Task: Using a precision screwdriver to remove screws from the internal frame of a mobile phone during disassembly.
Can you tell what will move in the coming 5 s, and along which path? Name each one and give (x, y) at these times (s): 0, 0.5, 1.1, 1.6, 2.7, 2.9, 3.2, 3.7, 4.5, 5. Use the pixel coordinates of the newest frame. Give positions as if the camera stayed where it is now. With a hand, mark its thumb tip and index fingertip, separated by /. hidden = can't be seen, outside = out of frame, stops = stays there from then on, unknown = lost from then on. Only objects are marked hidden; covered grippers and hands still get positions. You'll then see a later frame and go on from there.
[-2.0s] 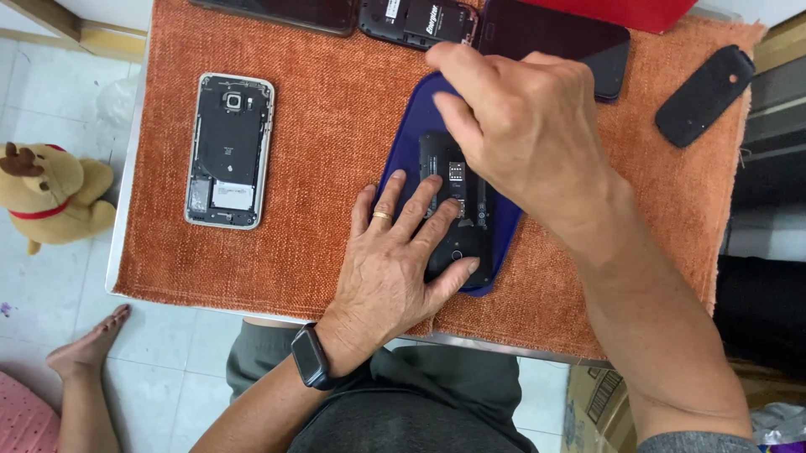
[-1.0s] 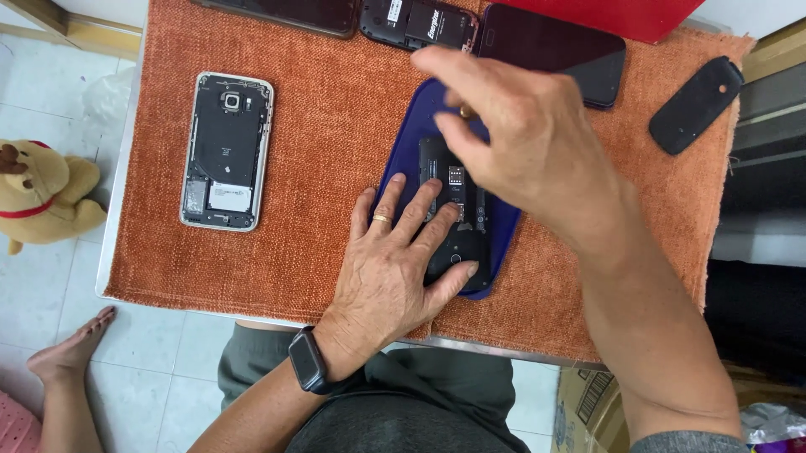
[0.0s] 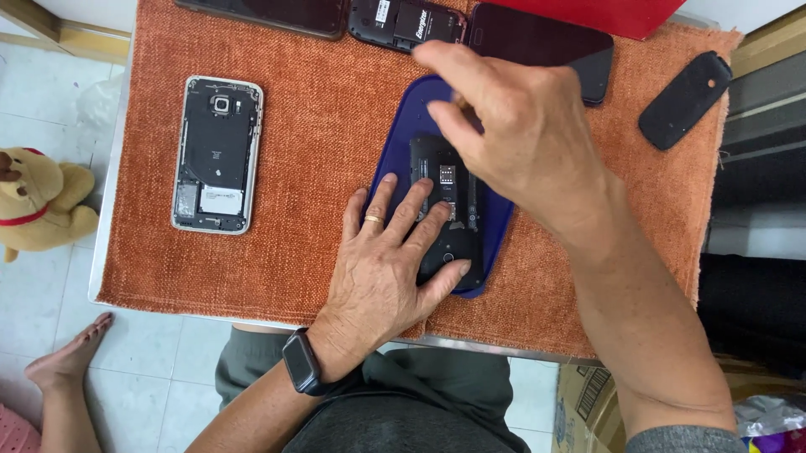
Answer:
gold precision screwdriver: (461, 103) (453, 114) (462, 104) (485, 69) (532, 114) (529, 129) (532, 126) (527, 133) (519, 130) (524, 92)
left hand: (467, 262)/(448, 208) (469, 263)/(448, 208) (467, 263)/(447, 208) (468, 265)/(449, 209) (457, 267)/(441, 215) (429, 304)/(409, 255) (424, 312)/(398, 266) (429, 314)/(416, 258) (430, 310)/(414, 262) (423, 310)/(397, 258)
right hand: (446, 90)/(423, 46) (447, 112)/(396, 63) (426, 105)/(425, 42) (459, 65)/(454, 2) (537, 86)/(549, 73) (537, 100)/(542, 94) (541, 98)/(552, 88) (533, 109)/(546, 88) (527, 106)/(543, 81) (543, 73)/(534, 83)

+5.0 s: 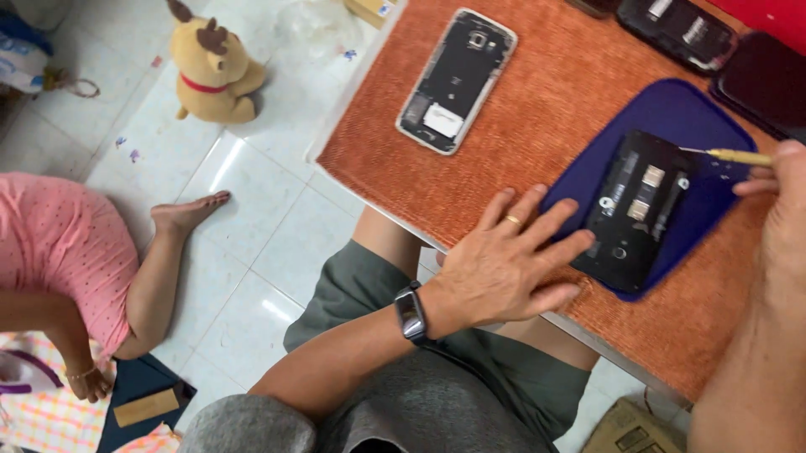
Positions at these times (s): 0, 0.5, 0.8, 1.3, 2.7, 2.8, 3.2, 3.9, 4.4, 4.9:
gold precision screwdriver: (749, 157) (749, 155) (749, 153) (783, 167) (754, 171) (752, 170) (751, 171) (759, 171) (781, 172) (776, 171)
left hand: (581, 293)/(588, 236) (586, 303)/(597, 251) (563, 299)/(569, 252) (573, 301)/(583, 250) stops
right hand: (788, 146)/(766, 153) (709, 124)/(718, 100) (770, 141)/outside (800, 152)/outside (771, 160)/(805, 119) (768, 160)/(804, 119) (767, 160)/(803, 117) (776, 159)/outside outside (797, 153)/outside

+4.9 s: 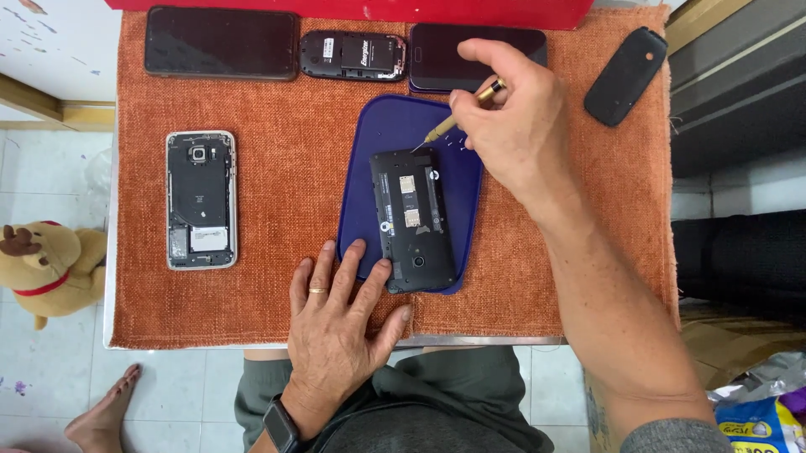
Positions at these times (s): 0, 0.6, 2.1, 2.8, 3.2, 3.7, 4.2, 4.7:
right hand: (458, 96)/(456, 50) (453, 93)/(456, 50) (457, 103)/(463, 62) (458, 102)/(465, 58) (457, 102)/(463, 48) (457, 104)/(442, 45) (454, 107)/(434, 52) (457, 103)/(442, 50)

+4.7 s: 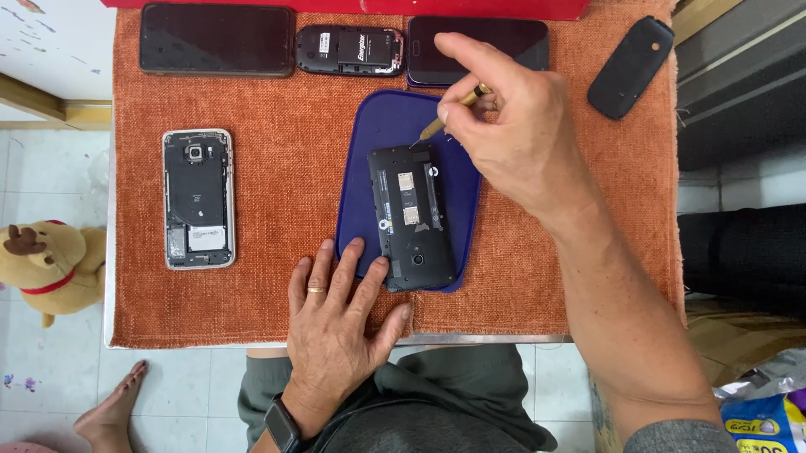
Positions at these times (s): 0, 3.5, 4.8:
gold precision screwdriver: (450, 115) (409, 127) (414, 114)
right hand: (453, 99)/(437, 44) (412, 92)/(422, 111) (418, 103)/(373, 69)

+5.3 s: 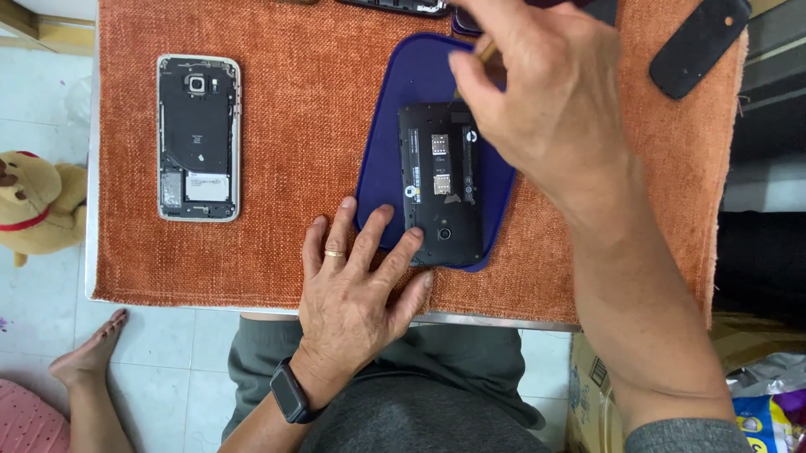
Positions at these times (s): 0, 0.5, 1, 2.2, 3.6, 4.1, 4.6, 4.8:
gold precision screwdriver: (480, 54) (478, 64) (469, 59) (490, 63) hidden (465, 89) (473, 52) (475, 52)
right hand: (473, 43)/outside (472, 54)/outside (464, 51)/outside (469, 64)/outside (454, 48)/(462, 53) (479, 53)/(432, 30) (458, 42)/(452, 15) (472, 49)/(419, 20)

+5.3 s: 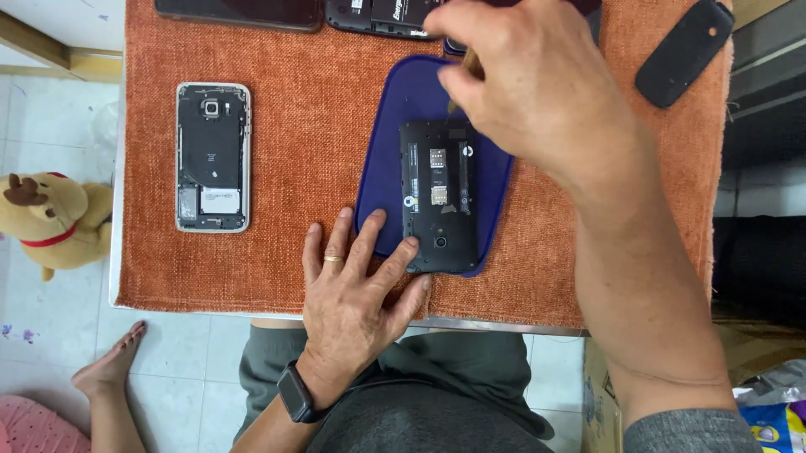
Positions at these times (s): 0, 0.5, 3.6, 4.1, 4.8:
right hand: (457, 58)/(425, 26) (449, 61)/(438, 50) unknown

